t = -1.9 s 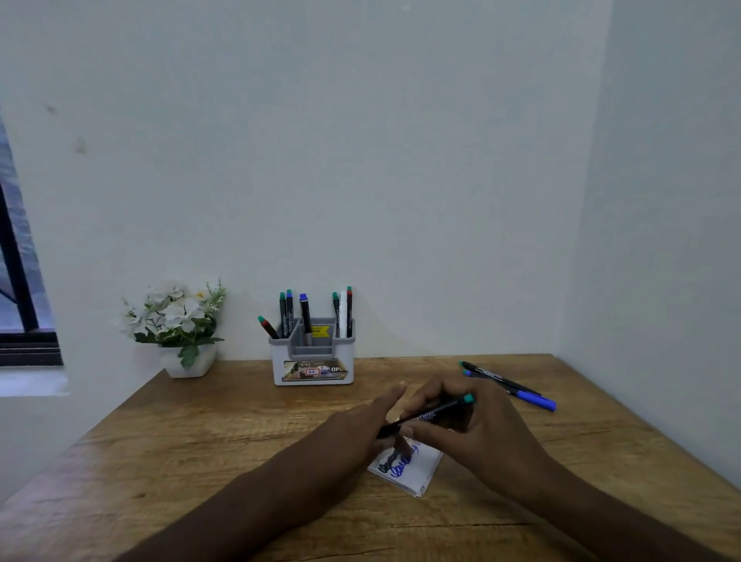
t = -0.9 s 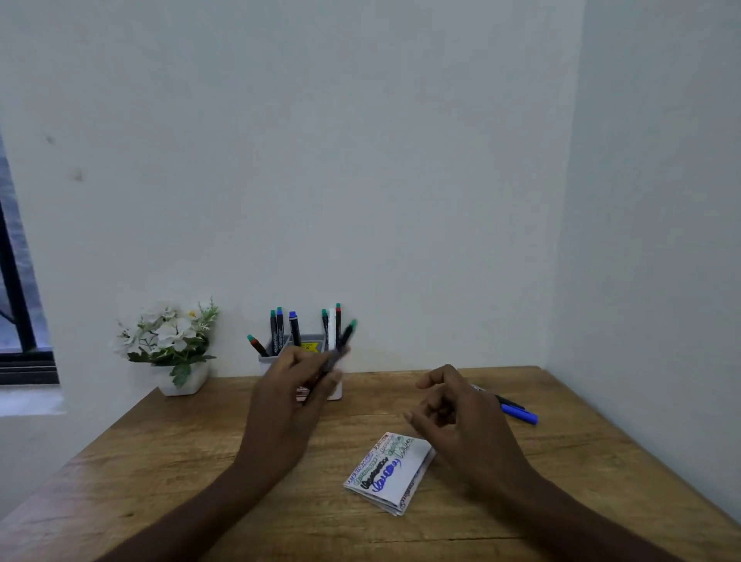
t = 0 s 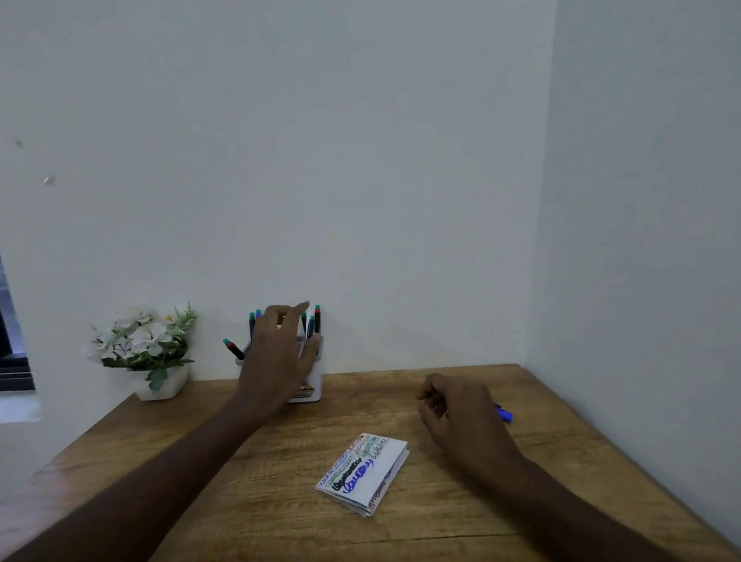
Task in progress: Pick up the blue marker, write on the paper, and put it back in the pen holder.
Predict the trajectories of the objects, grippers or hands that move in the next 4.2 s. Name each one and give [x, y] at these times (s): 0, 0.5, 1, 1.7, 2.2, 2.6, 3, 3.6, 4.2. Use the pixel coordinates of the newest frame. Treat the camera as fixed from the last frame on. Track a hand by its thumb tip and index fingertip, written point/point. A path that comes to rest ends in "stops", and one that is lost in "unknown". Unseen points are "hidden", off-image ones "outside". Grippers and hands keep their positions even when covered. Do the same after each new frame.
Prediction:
black marker with blue band: [498, 411] [461, 398] [460, 402] [373, 407] [364, 409] [368, 408] [397, 388] [391, 434] [390, 436]
blue marker cap: [505, 415] hidden hidden [351, 435] [339, 432] [322, 438] [305, 444] [307, 455] [307, 454]
left hand: [315, 338]/[307, 308] [347, 469]/[355, 434] [341, 480]/[359, 438] [338, 440]/[360, 415] [341, 434]/[360, 425] [344, 428]/[367, 413] [331, 439]/[345, 417] [338, 469]/[349, 435] [340, 468]/[349, 435]
right hand: [421, 403]/[416, 398] [465, 404]/[463, 400] [470, 399]/[466, 397] [354, 425]/[356, 418] [352, 412]/[342, 409] [351, 419]/[339, 417] [393, 376]/[383, 392] [358, 469]/[364, 456] [359, 464]/[356, 464]

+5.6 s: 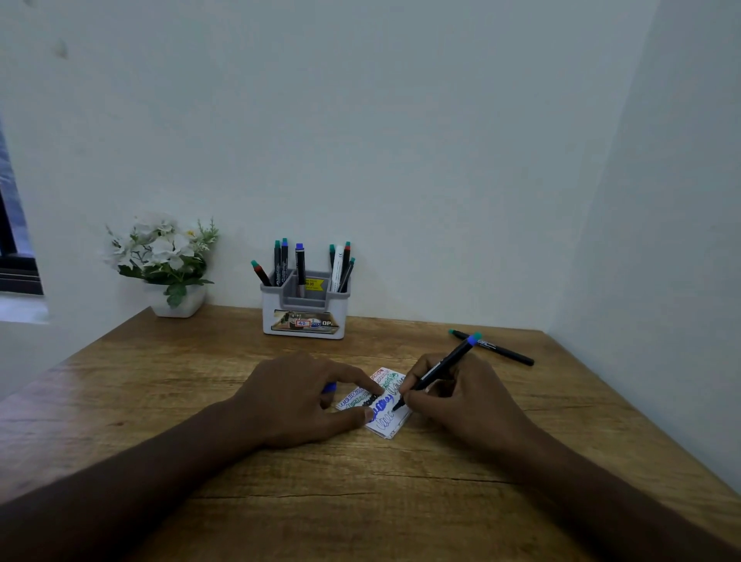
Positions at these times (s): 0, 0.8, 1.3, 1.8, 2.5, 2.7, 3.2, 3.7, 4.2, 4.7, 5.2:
black marker with blue band: [438, 371] [440, 369] [441, 368] [443, 367] [453, 358] [476, 341] [427, 365] [409, 377] [402, 383] [417, 370] [310, 247]
blue marker cap: [330, 388] [329, 388] [329, 388] [329, 388] [330, 388] [336, 373] [343, 379] [345, 389] [336, 353] [328, 319] [320, 286]
left hand: [376, 404]/[383, 375] [377, 406]/[386, 377] [377, 405]/[385, 377] [377, 403]/[386, 377] [377, 403]/[387, 376] [370, 384]/[383, 345] [361, 404]/[391, 330] [366, 405]/[387, 329] [376, 397]/[390, 345] [385, 379]/[400, 346] [320, 269]/[304, 183]
right hand: [401, 392]/[403, 391] [408, 389]/[410, 392] [410, 388]/[410, 389] [411, 387]/[412, 390] [420, 377]/[421, 380] [439, 356]/[436, 352] [411, 370]/[402, 359] [389, 390]/[386, 376] [382, 380]/[374, 377] [397, 366]/[413, 356] [405, 367]/[413, 352]

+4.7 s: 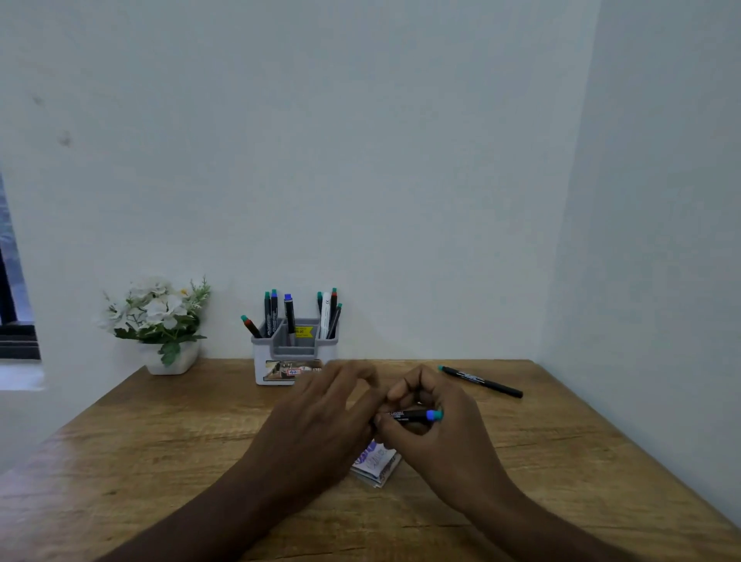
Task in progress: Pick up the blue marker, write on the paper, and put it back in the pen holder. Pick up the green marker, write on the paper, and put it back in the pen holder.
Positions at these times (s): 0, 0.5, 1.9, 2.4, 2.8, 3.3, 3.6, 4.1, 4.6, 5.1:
black marker with blue band: [399, 417] [293, 303] [268, 322] stops
black marker with green end: [482, 382] [482, 382] [469, 379] [452, 374] [397, 390] [399, 389] [402, 387] [446, 385] [432, 402] [425, 405]
folded paper with writing: [376, 458] [376, 458] [379, 447] [372, 442] stops
blue marker cap: [314, 371] [305, 340] hidden hidden hidden hidden hidden hidden hidden hidden
left hand: [371, 427]/[383, 393] [305, 322]/[285, 246] [383, 463]/[386, 424] [376, 458]/[379, 417] [377, 413]/[389, 404] [374, 410]/[390, 397] [376, 405]/[393, 379] [381, 456]/[380, 410] [382, 461]/[377, 417] [381, 461]/[377, 418]
right hand: [380, 415]/[394, 404] [390, 414]/[396, 399] [458, 393]/[469, 370] [453, 376]/[447, 369] [387, 399]/[381, 388] [387, 392]/[376, 391] [393, 388]/[381, 389] [416, 410]/[414, 400] [406, 423]/[401, 423] [400, 425]/[394, 423]

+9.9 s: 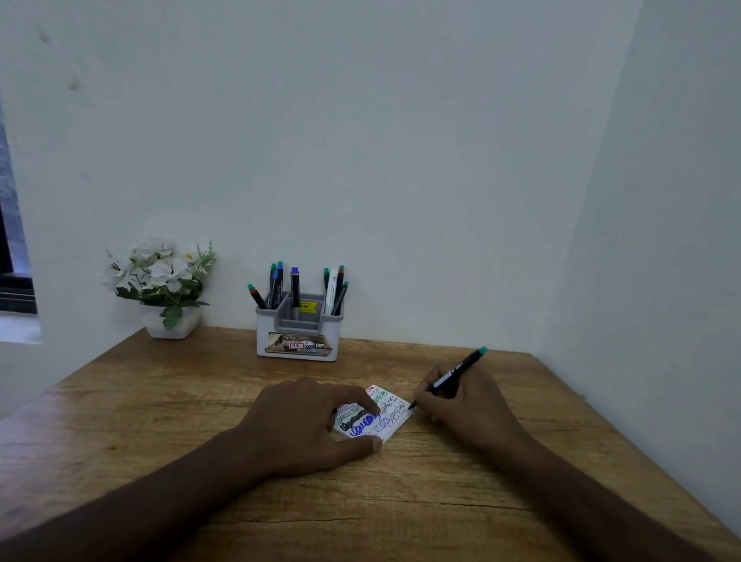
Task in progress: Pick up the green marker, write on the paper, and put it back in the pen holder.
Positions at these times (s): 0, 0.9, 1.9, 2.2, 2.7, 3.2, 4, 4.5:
black marker with green end: [449, 377] [465, 373] [437, 374] [430, 377] [401, 387] [400, 390] [313, 249] hidden
left hand: [385, 438]/[381, 396] [367, 397]/[369, 366] [358, 397]/[368, 382] [354, 388]/[365, 372] [367, 401]/[377, 381] [370, 405]/[376, 395] [324, 273]/[316, 212] [317, 310]/[320, 264]
right hand: [419, 390]/[420, 399] [434, 380]/[429, 374] [424, 375]/[410, 372] [422, 375]/[409, 375] [397, 388]/[394, 379] [388, 394]/[390, 380] [403, 385]/[409, 366] [401, 390]/[404, 376]

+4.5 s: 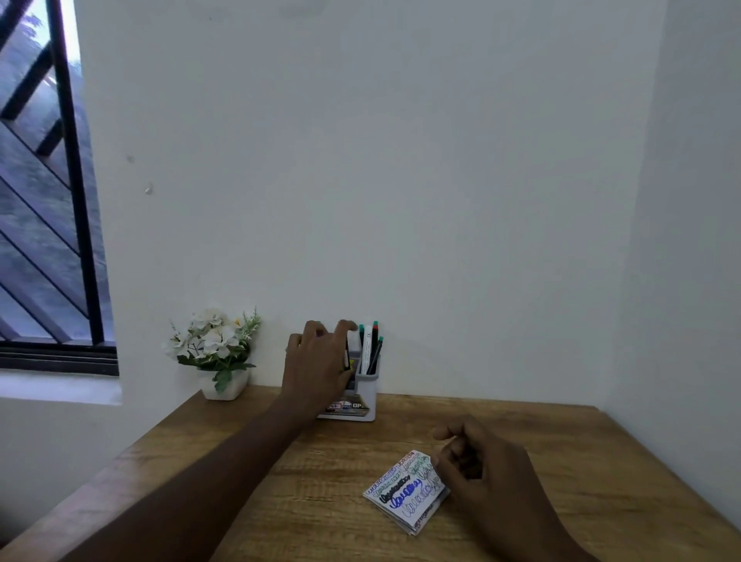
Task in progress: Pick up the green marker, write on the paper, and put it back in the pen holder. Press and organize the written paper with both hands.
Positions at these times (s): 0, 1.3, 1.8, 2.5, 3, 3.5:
left hand: [351, 370]/[352, 324] [401, 519]/[387, 474] [382, 486]/[372, 441] [381, 473]/[367, 432] [376, 473]/[362, 435] [380, 478]/[365, 435]
right hand: [436, 460]/[437, 445] [428, 465]/[437, 438] [430, 474]/[435, 442] [447, 480]/[462, 450] [442, 468]/[456, 441] [446, 470]/[461, 446]

